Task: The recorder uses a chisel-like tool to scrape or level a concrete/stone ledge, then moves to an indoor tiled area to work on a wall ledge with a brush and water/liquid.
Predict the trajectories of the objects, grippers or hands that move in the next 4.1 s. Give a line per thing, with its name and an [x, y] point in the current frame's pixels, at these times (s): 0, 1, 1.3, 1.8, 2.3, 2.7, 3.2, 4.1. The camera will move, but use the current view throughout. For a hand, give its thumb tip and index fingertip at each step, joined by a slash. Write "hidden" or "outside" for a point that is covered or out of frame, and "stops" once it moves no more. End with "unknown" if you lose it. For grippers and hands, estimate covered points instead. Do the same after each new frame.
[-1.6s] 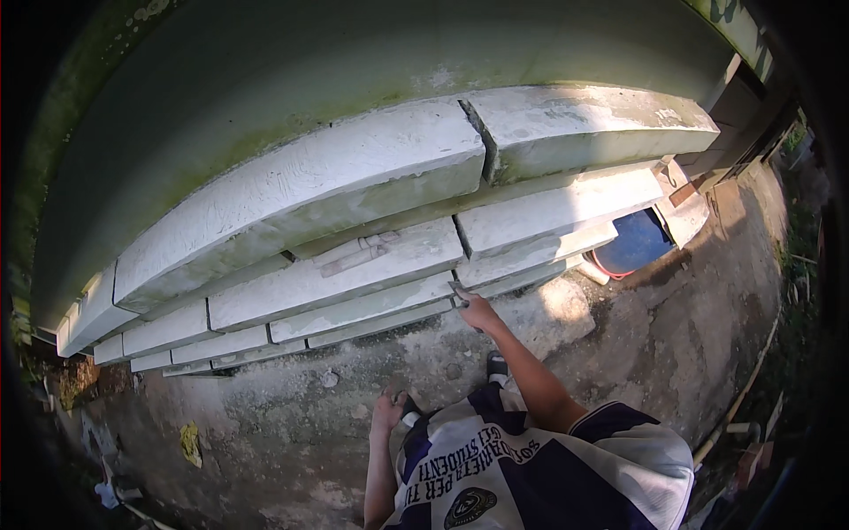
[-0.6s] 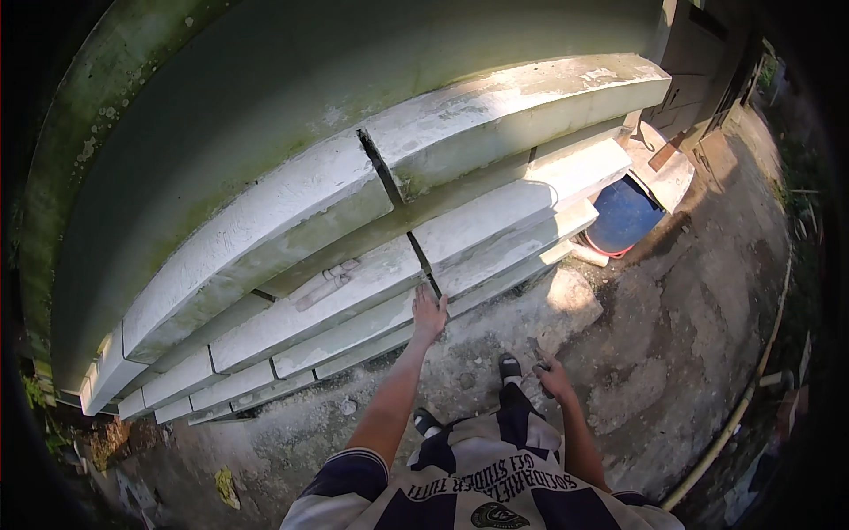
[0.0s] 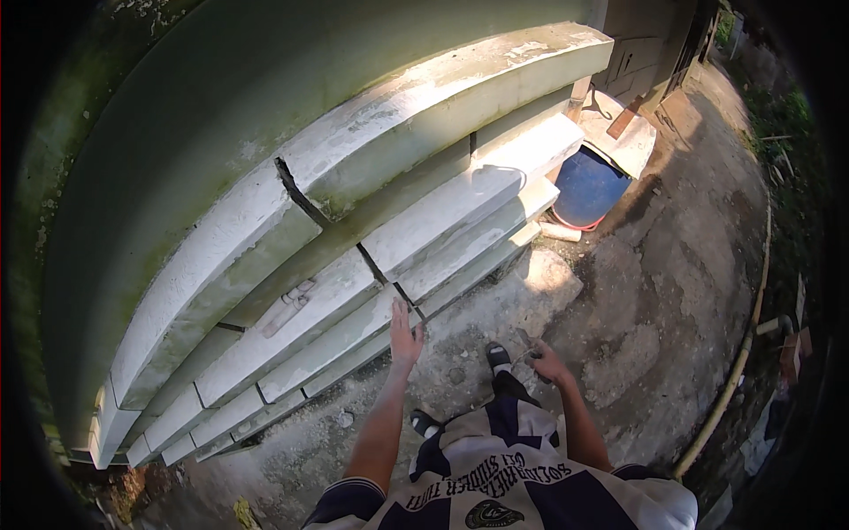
flat metal chisel with dark handle: [529, 346] [445, 296] [445, 282] [446, 293] [451, 286] [456, 298] [460, 278] [458, 282]
left hand: [417, 324]/[398, 301] [398, 388]/[382, 369] [395, 391]/[383, 373] [393, 391]/[382, 373] [405, 391]/[395, 375] [410, 391]/[399, 374] [403, 392]/[396, 377] [408, 396]/[399, 386]
right hand: [526, 362]/[528, 341] [448, 309]/[441, 296] [445, 297]/[442, 281] [444, 306]/[439, 287] [447, 304]/[448, 293] [455, 319]/[448, 295] [459, 293]/[456, 282] [460, 294]/[454, 284]

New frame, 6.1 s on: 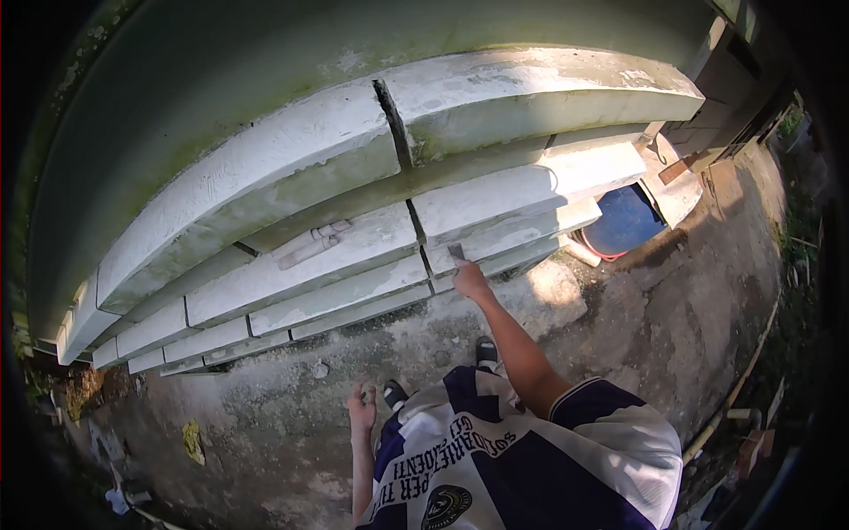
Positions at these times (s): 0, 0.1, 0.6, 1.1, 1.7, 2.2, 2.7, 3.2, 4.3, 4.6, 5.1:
flat metal chisel with dark handle: [459, 258] [460, 251] [454, 259] [441, 272] [475, 253] [455, 265] [437, 272] [443, 286] [517, 366] [521, 363] [507, 308]
left hand: [370, 390]/[365, 377] [371, 393]/[366, 380] [376, 391]/[370, 379] [373, 393]/[369, 381] [371, 399]/[367, 386] [372, 399]/[367, 386] [374, 389]/[364, 374] [405, 311]/[393, 285] [434, 277]/[414, 257] [444, 290]/[437, 267] [436, 331]/[429, 306]
right hand: [452, 275]/[451, 264] [449, 270]/[447, 262] [446, 271]/[445, 260] [440, 281]/[440, 272] [469, 262]/[475, 254] [449, 282]/[454, 263] [436, 291]/[444, 269] [447, 311]/[452, 282] [509, 383]/[523, 367] [511, 380]/[526, 360] [501, 328]/[508, 303]

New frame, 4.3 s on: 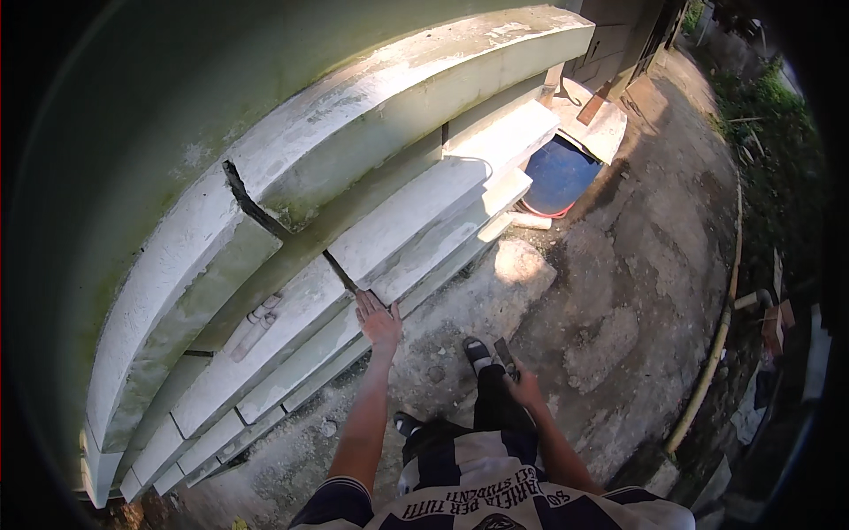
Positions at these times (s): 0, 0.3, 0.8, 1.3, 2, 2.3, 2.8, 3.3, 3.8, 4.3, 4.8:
flat metal chisel with dark handle: [507, 359] [509, 355] [475, 309] [399, 286] [443, 340] [483, 377] [504, 366] [503, 357] [451, 295] [438, 280] [435, 280]
left hand: [392, 305]/[366, 293] [405, 315]/[390, 295] [413, 357]/[397, 336] [389, 398]/[366, 384] [362, 415]/[342, 395] [360, 386]/[354, 366] [397, 359]/[388, 330] [416, 298]/[417, 262] [412, 293]/[405, 257] [415, 293]/[411, 259] [420, 294]/[415, 256]
right hand: [505, 379]/[513, 358] [505, 375]/[513, 351] [476, 330]/[473, 304] [403, 301]/[400, 293] [439, 358]/[442, 336] [474, 394]/[484, 372] [495, 376]/[505, 362] [503, 379]/[503, 355] [456, 317]/[452, 294] [437, 297]/[438, 293] [438, 294]/[438, 287]

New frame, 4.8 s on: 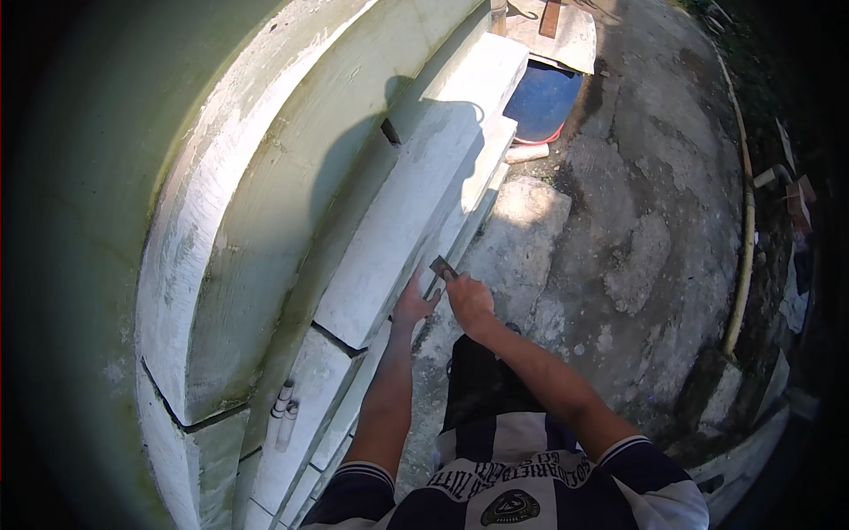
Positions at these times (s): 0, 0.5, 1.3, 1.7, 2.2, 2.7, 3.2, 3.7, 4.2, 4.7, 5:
flat metal chisel with dark handle: [448, 274] [448, 278] [448, 285] [437, 294] [439, 289] [440, 290] [441, 288] stops
left hand: [438, 293]/[417, 255] [433, 292]/[409, 258] [419, 292]/[408, 266] [441, 317]/[430, 286] [462, 306]/[469, 280] [476, 304]/[468, 301] [471, 290]/[462, 299] [466, 288]/[457, 302] stops
right hand: [457, 289]/[454, 279] [460, 290]/[452, 285] [456, 308]/[452, 287] [443, 313]/[443, 298] [461, 315]/[458, 292] [473, 317]/[471, 304] [475, 345]/[477, 335] [498, 349]/[511, 333] [442, 310]/[466, 271] [476, 343]/[512, 312] [468, 349]/[497, 314]

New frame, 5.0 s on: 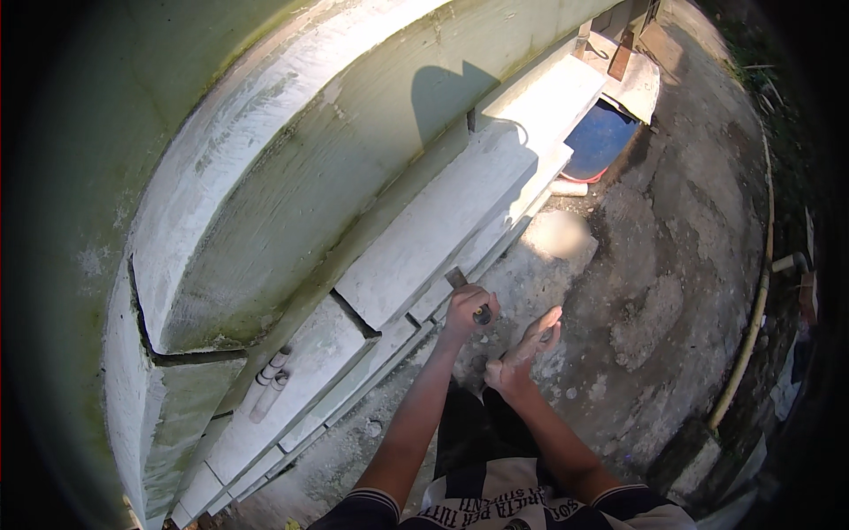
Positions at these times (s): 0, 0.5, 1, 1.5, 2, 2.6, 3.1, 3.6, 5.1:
left hand: [493, 295]/[483, 308] [488, 293]/[477, 305] [486, 293]/[476, 303] [491, 290]/[481, 302] [488, 284]/[478, 298] [477, 278]/[475, 291] [485, 287]/[474, 299] [479, 282]/[469, 295] [470, 271]/[462, 282]
right hand: [488, 359]/[531, 328] [455, 299]/[480, 263] [489, 351]/[530, 306] [507, 321]/[556, 285] [492, 313]/[530, 265] [456, 278]/[491, 235] [501, 352]/[558, 322] [470, 289]/[507, 249] [455, 284]/[479, 241]

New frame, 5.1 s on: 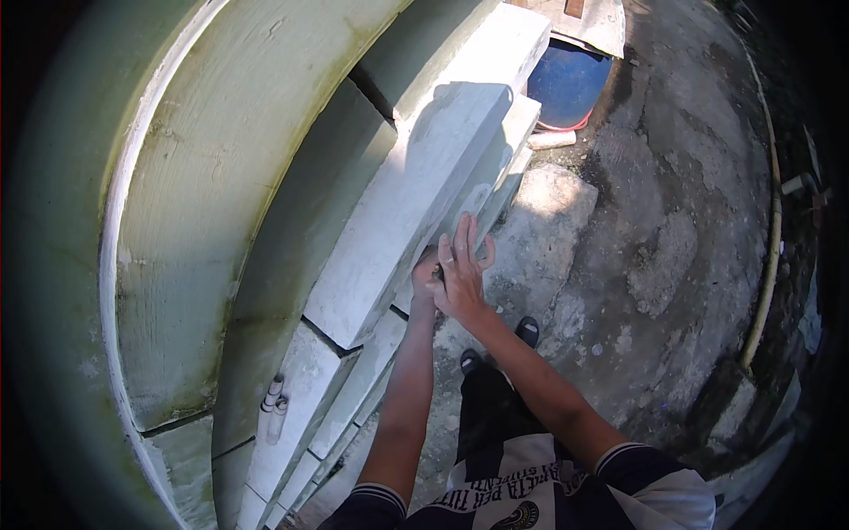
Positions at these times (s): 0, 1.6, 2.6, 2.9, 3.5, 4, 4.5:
flat metal chisel with dark handle: [432, 266] [434, 280] [442, 284] [438, 278] [429, 273] [426, 269] [461, 291]
left hand: [452, 257]/[445, 270] [464, 284]/[452, 300] [469, 284]/[458, 301] [467, 283]/[456, 297] [450, 273]/[442, 288] [451, 274]/[447, 280] [499, 306]/[492, 294]
right hand: [428, 281]/[444, 231] [432, 305]/[453, 257] [474, 372]/[514, 303] [426, 308]/[437, 253] [452, 336]/[495, 273] [436, 301]/[471, 247] [488, 295]/[491, 280]

